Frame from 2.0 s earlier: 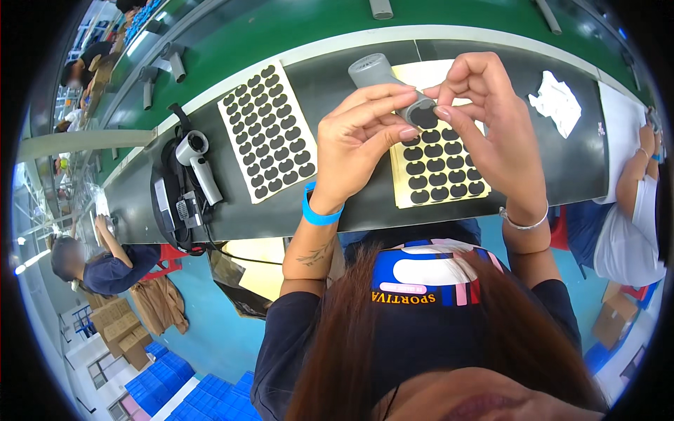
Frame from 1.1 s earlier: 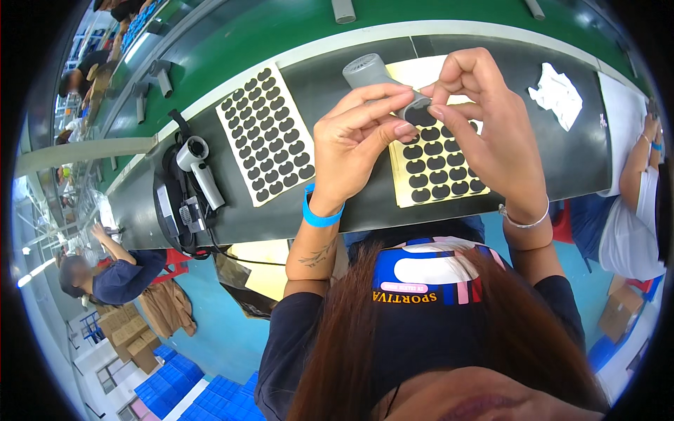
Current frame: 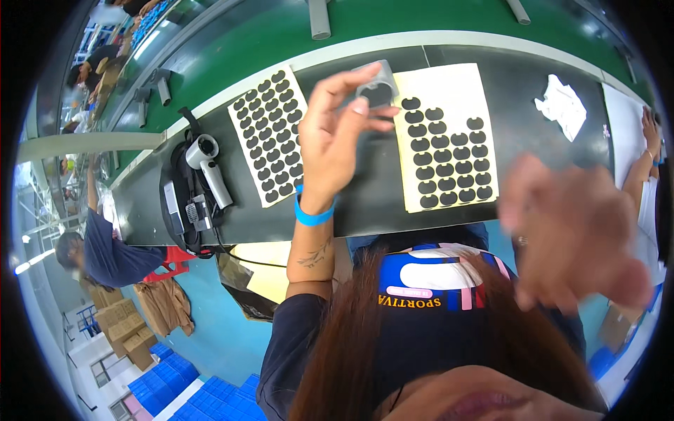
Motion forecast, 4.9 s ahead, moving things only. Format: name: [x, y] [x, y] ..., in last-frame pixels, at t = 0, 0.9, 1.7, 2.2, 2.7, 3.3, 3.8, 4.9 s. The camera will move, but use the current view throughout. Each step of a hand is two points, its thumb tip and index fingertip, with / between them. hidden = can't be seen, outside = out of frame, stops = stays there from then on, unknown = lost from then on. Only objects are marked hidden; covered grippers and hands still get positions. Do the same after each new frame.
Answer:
grey handheld fan: [377, 84] [244, 21] stops
grey handheld fan: [319, 19] [319, 19] [351, 54] [399, 69] [413, 72] [436, 92] stops
black oval sticker: [411, 103] [411, 103] [411, 103] [421, 104] [451, 102] [474, 122] [472, 121] [470, 129]
left hand: [378, 94]/[382, 63] [364, 14]/outside [350, 50]/[299, 28] [410, 73]/[376, 46] [417, 86]/[394, 52] [463, 139]/[463, 97] [464, 137]/[465, 99] [460, 138]/[466, 112]
right hand: [512, 177]/[519, 152] [640, 186]/[633, 174] [452, 94]/[447, 85] [431, 107]/[433, 98] [457, 104]/[461, 96] [491, 124]/[512, 96] [488, 125]/[511, 97] [487, 133]/[508, 104]

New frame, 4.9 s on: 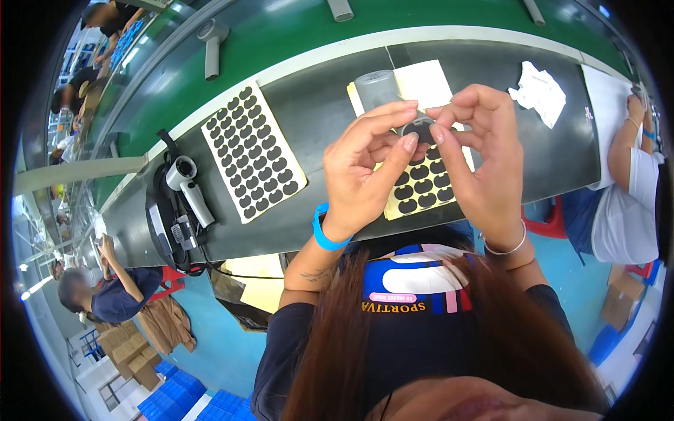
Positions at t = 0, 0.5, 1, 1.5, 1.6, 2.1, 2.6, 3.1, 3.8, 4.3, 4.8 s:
grey handheld fan: [388, 98] [372, 93] [257, 13] [244, 31] stops
grey handheld fan: [339, 9] [339, 9] [339, 9] [339, 9] [339, 9] [339, 9] [223, 2] [232, 73] [267, 54] [279, 54] [291, 57]
black oval sticker: [418, 132] [373, 126] hidden hidden hidden hidden hidden hidden hidden hidden hidden
black oval sticker: hidden hidden [400, 117] [401, 117] [401, 117] [435, 112] [470, 90] [380, 104] [380, 123] [383, 124] [386, 127]
left hand: [410, 142]/[412, 114] [371, 136]/[360, 110] [269, 22]/[266, 22] [398, 151]/[388, 96] [401, 154]/[389, 99] [378, 104]/[358, 66] [260, 4]/outside [349, 103]/[326, 71] [376, 142]/[372, 100] [383, 146]/[379, 103] [383, 150]/[378, 104]
right hand: [437, 133]/[455, 99] [426, 115]/[454, 75] [415, 111]/[412, 93] [416, 117]/[415, 109] [412, 119]/[413, 110] [445, 109]/[449, 106] [479, 96]/[481, 92] [396, 101]/[399, 86] [397, 117]/[405, 81] [402, 120]/[411, 86] [400, 119]/[410, 87]

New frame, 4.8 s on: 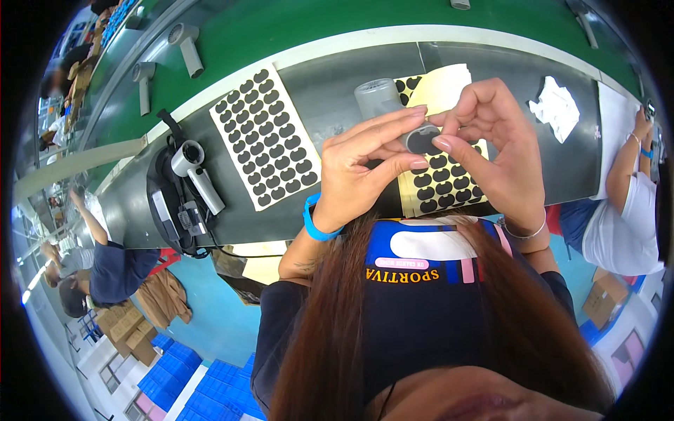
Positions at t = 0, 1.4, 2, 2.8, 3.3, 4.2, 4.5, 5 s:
grey handheld fan: [386, 105] [343, 43] [187, 42] stops
grey handheld fan: [460, 3] [460, 3] [460, 3] [460, 3] outside [483, 77] [479, 79] [476, 75]
black oval sticker: hidden hidden hidden [429, 96] [480, 89] [471, 119] stops
partly used yellow sheet of black stickers: [438, 145] [438, 145] [433, 108] [434, 104] [444, 116] stops
left hand: [415, 160]/[418, 117] [377, 100]/[362, 77] [330, 13]/outside [415, 122]/[401, 67] outside [445, 124]/[451, 89] [451, 134]/[455, 97] [455, 139]/[457, 98]
right hand: [441, 139]/[457, 112] [424, 116]/[447, 80] [430, 101]/[439, 64] [427, 92]/[431, 90] [492, 90]/[495, 89] [491, 122]/[519, 98] [487, 125]/[518, 109] [486, 125]/[515, 107]

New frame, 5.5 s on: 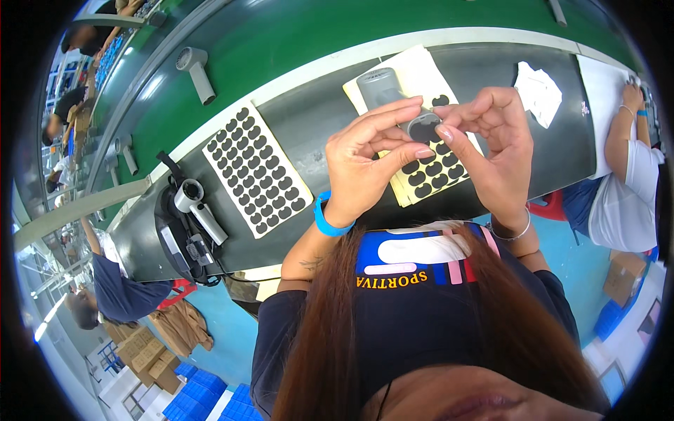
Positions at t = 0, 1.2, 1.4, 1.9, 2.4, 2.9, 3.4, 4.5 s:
grey handheld fan: [386, 95] [390, 97] [385, 100] [362, 84] [286, 12] stops
grey handheld fan: outside outside outside outside outside outside outside [418, 78]
black oval sticker: [424, 129] [423, 135] [424, 136] [397, 122] hidden hidden hidden hidden
black oval sticker: hidden [440, 102] [440, 102] [440, 102] [440, 102] [439, 105] hidden [474, 91]
left hand: [419, 149]/[413, 109] [421, 149]/[416, 117] [421, 149]/[416, 117] [402, 132]/[392, 111] [307, 33]/[299, 18] [422, 140]/[418, 89] [422, 140]/[420, 90] [432, 123]/[423, 89]
right hand: [443, 130]/[469, 108] [442, 134]/[466, 110] [444, 135]/[471, 112] [443, 105]/[467, 77] [465, 111]/[463, 101] [448, 107]/[452, 101] [353, 11]/outside [475, 113]/[483, 92]

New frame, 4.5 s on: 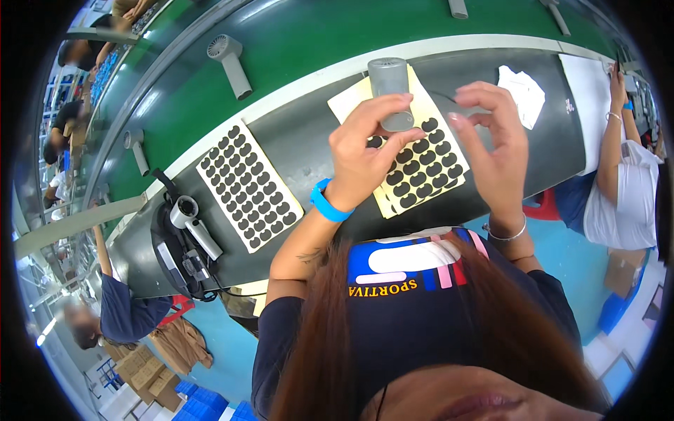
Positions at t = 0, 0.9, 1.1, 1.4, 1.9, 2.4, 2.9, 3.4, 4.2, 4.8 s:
grey handheld fan: [391, 91] [398, 96] [396, 95] [396, 94] [395, 95] [400, 98] [384, 96] [273, 19] [256, 31] [194, 89]
grey handheld fan: [457, 8] [457, 8] [457, 8] [457, 8] [457, 8] [457, 8] [457, 8] [457, 8] [457, 8] outside
black oval sticker: [444, 98] [431, 134] [430, 133] [430, 133] [428, 135] [434, 140] [397, 132] [298, 43] hidden hidden
black oval sticker: hidden hidden hidden hidden hidden hidden hidden hidden [390, 135] [406, 136]
left hand: [413, 132]/[402, 100] [429, 160]/[428, 120] [425, 157]/[428, 121] [425, 156]/[427, 122] [424, 154]/[426, 121] [428, 154]/[433, 128] [401, 149]/[397, 117] [306, 47]/[294, 40] [294, 68]/[289, 50] [303, 26]/[288, 18]
right hand: [453, 119]/[459, 98] [451, 142]/[475, 103] [449, 143]/[474, 106] [450, 142]/[475, 106] [448, 143]/[472, 106] [451, 147]/[473, 111] [455, 115]/[479, 73] [411, 110]/[415, 82] [397, 132]/[401, 129] [417, 132]/[417, 128]

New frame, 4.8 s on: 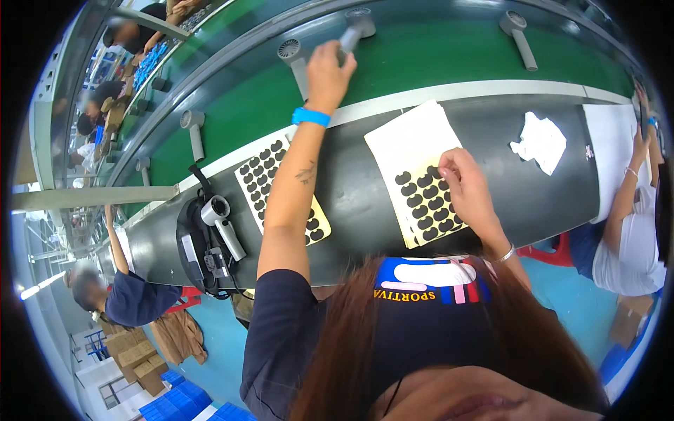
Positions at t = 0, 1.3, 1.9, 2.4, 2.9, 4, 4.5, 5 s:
grey handheld fan: [353, 34] [394, 157] [396, 157] [396, 156] [398, 155] [398, 156] [388, 161] [362, 161]
black oval sticker: [434, 172] [419, 183] [421, 182] [421, 184] [423, 184] [428, 185] [413, 182] [386, 179]
left hand: [352, 56]/[338, 46] [416, 192]/[403, 160] [422, 196]/[409, 164] [422, 198]/[405, 174] [423, 196]/[411, 185] [426, 195]/[420, 187] [409, 195]/[398, 180] [397, 187]/[390, 161]
right hand: [444, 169]/[445, 166] [434, 182]/[451, 150] [437, 183]/[452, 152] [434, 184]/[452, 153] [437, 181]/[457, 153] [445, 183]/[458, 148] [446, 175]/[453, 129] [400, 180]/[380, 154]

